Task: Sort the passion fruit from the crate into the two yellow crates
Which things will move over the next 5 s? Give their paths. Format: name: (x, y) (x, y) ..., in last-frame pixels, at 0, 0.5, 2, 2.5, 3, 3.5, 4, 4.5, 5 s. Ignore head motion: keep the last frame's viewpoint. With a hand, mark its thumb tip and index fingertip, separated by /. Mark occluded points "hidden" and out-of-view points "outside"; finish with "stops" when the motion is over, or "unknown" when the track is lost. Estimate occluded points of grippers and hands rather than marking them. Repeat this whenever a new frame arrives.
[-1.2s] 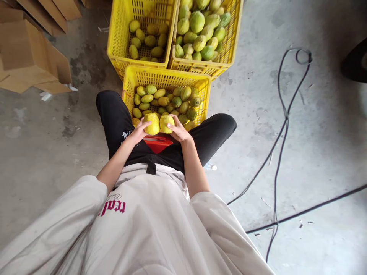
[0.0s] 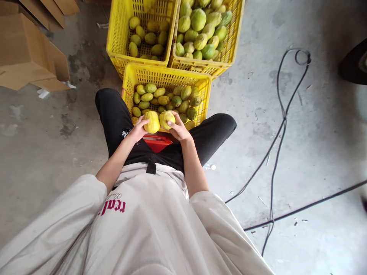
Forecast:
left hand: (150, 119)/(146, 117) (148, 119)/(147, 116) (145, 117)/(148, 115) (149, 117)/(148, 115) (151, 117)/(149, 114) (147, 115)/(149, 111) (144, 111)/(149, 111) (144, 116)/(145, 112) (144, 115)/(147, 109)
right hand: (165, 121)/(168, 113) (167, 113)/(166, 112) (168, 117)/(164, 112) (163, 121)/(162, 114) (160, 126)/(164, 115) (168, 119)/(166, 113) (164, 120)/(165, 115) (161, 123)/(164, 114) (164, 119)/(163, 116)

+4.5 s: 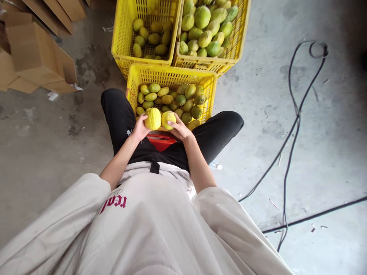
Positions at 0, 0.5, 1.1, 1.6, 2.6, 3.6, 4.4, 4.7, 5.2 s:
left hand: (148, 115)/(149, 111) (148, 115)/(151, 109) (153, 115)/(152, 112) (149, 113)/(151, 109) (151, 114)/(152, 111) (156, 115)/(155, 110) (148, 114)/(151, 109) (153, 117)/(155, 109) (146, 113)/(152, 109)
right hand: (165, 121)/(168, 113) (169, 118)/(168, 115) (167, 119)/(169, 113) (172, 115)/(168, 111) (168, 118)/(166, 114) (169, 121)/(168, 113) (170, 115)/(167, 115) (169, 117)/(167, 111) (173, 113)/(171, 111)

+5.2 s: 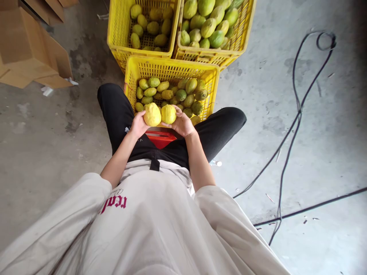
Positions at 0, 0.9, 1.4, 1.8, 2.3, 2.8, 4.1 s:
large yellow ribbed fruit: (152, 115) (153, 116) (152, 116) (152, 119) (150, 121) (153, 127) hidden
round yellow fruit: (169, 114) (169, 116) (168, 119) (169, 119) (166, 121) (181, 86) hidden
left hand: (145, 110)/(151, 105) (148, 112)/(149, 109) (153, 112)/(153, 109) (153, 111)/(153, 112) (154, 114)/(149, 113) (163, 121)/(153, 120) (135, 132)/(142, 126)
right hand: (172, 110)/(171, 107) (168, 115)/(169, 109) (166, 119)/(167, 112) (167, 115)/(166, 112) (162, 121)/(167, 113) (173, 89)/(181, 79) (165, 161)/(163, 144)

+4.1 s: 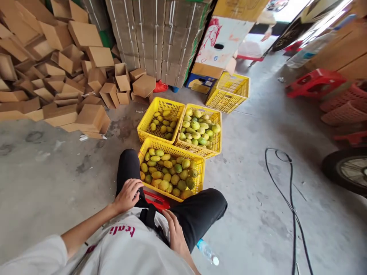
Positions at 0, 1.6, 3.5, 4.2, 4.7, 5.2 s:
yellow-orange oval fruit: hidden hidden hidden (153, 166) (158, 180) (150, 179)
small green fruit: hidden hidden hidden (153, 179) (164, 200) (169, 182)
left hand: (136, 190)/(143, 186) (134, 161)/(130, 157) (137, 157)/(131, 157) (154, 161)/(149, 157) (159, 173)/(160, 177) (152, 173)/(149, 174)
right hand: (155, 232)/(157, 210) (179, 174)/(174, 179) unknown

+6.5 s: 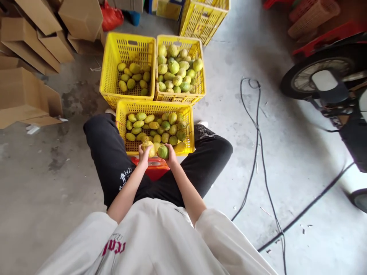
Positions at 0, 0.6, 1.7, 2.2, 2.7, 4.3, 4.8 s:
yellow-orange oval fruit: (149, 149) (151, 154) (153, 156) (153, 156) (154, 155) (154, 148) (151, 149)
left hand: (153, 144)/(145, 144) (151, 142)/(148, 149) (153, 146)/(151, 152) (156, 145)/(152, 152) (155, 144)/(153, 148) (150, 139)/(150, 141) (152, 138)/(149, 142)

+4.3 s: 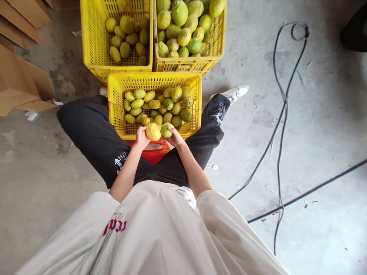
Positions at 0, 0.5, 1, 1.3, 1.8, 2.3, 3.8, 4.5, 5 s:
left hand: (148, 122)/(149, 124) (151, 121)/(148, 125) (154, 126)/(148, 124) (150, 126)/(151, 123) (153, 127)/(150, 128) (147, 126)/(150, 123) (159, 129)/(157, 126) (147, 126)/(149, 123) (149, 127)/(150, 125)

